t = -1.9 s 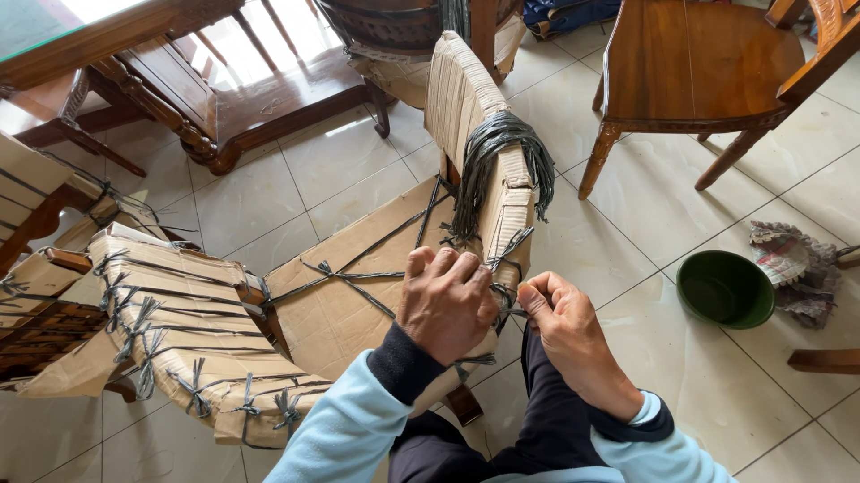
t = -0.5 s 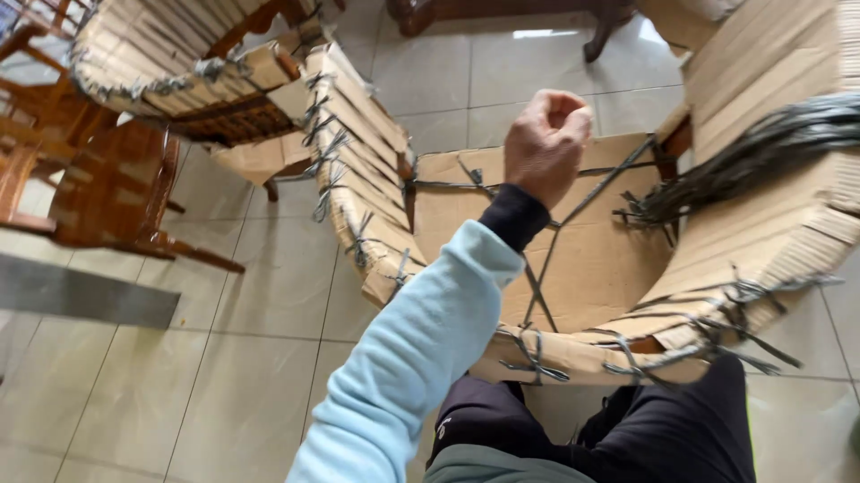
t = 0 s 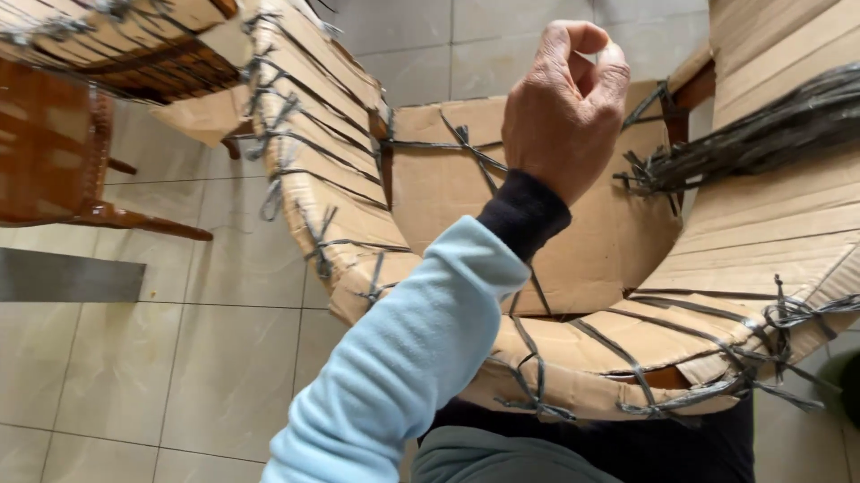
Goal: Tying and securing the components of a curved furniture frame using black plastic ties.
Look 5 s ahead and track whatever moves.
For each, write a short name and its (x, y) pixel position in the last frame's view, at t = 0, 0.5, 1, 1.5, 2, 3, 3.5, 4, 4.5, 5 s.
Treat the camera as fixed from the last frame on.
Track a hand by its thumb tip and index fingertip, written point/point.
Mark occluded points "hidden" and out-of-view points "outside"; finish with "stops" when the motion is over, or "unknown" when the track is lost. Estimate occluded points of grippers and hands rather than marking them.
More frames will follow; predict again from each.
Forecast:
black plastic tie strand: hidden hidden hidden hidden hidden (799, 6) outside outside (599, 158) (644, 170)
left hand: (607, 60)/(600, 50) (613, 52)/(602, 46) (608, 48)/(599, 47) (623, 70)/(620, 73) (649, 92)/(648, 80) outside/(510, 13) outside/(515, 9) outside/(515, 9) (518, 4)/(540, 29) (748, 90)/(725, 79)

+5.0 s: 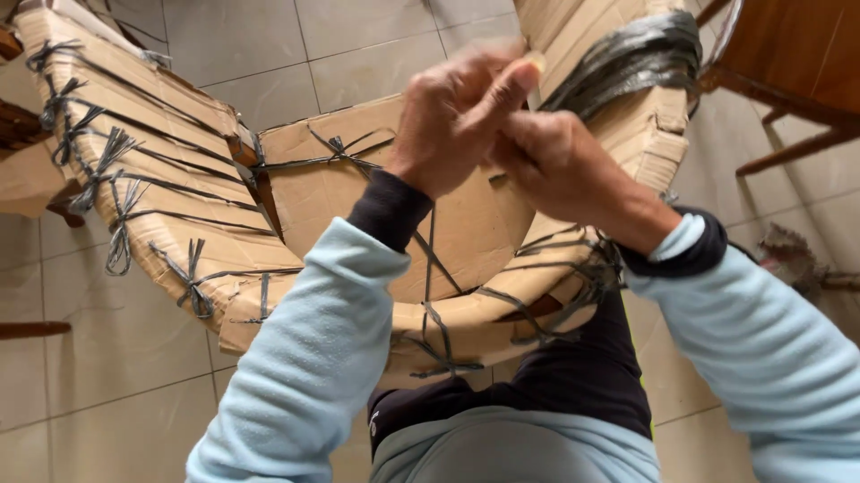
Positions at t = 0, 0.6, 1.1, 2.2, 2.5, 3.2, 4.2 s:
black plastic tie strand: (487, 147) (529, 150) hidden (527, 336) (605, 353) (660, 271) (612, 251)
left hand: (521, 67)/(510, 61) (487, 138)/(483, 142) (449, 236)/(440, 236) (436, 237)/(417, 236) (545, 266)/(500, 279) (613, 320)/(616, 296) (614, 210)/(582, 247)
right hand: (488, 152)/(494, 167) (751, 154)/(736, 149) (491, 310)/(493, 283) (573, 378)/(561, 401) (617, 378)/(606, 406) (666, 312)/(659, 333) (620, 282)/(617, 257)

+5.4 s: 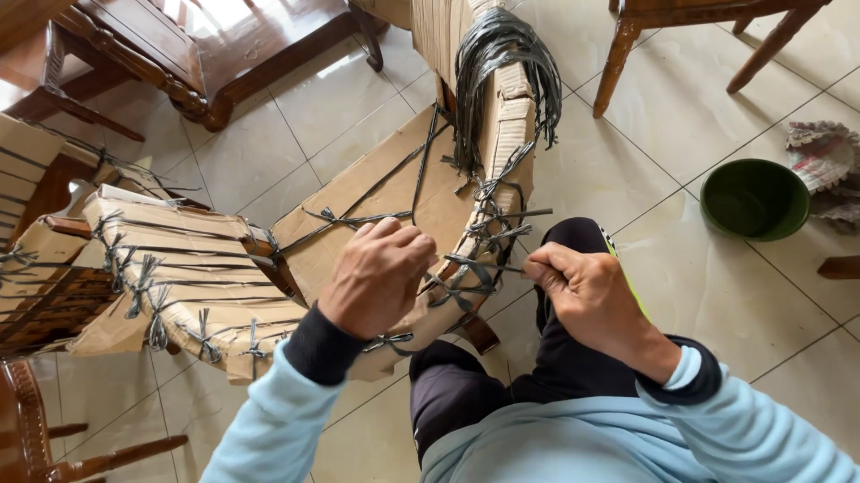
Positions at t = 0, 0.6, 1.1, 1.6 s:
black plastic tie strand: (477, 266) (491, 269) (472, 246) (462, 249)
left hand: (430, 259)/(426, 262) (473, 259)/(472, 263) (470, 272)/(460, 267) (461, 272)/(452, 271)
right hand: (525, 270)/(523, 286) (580, 281)/(571, 295) (490, 254)/(464, 231) (486, 266)/(478, 256)

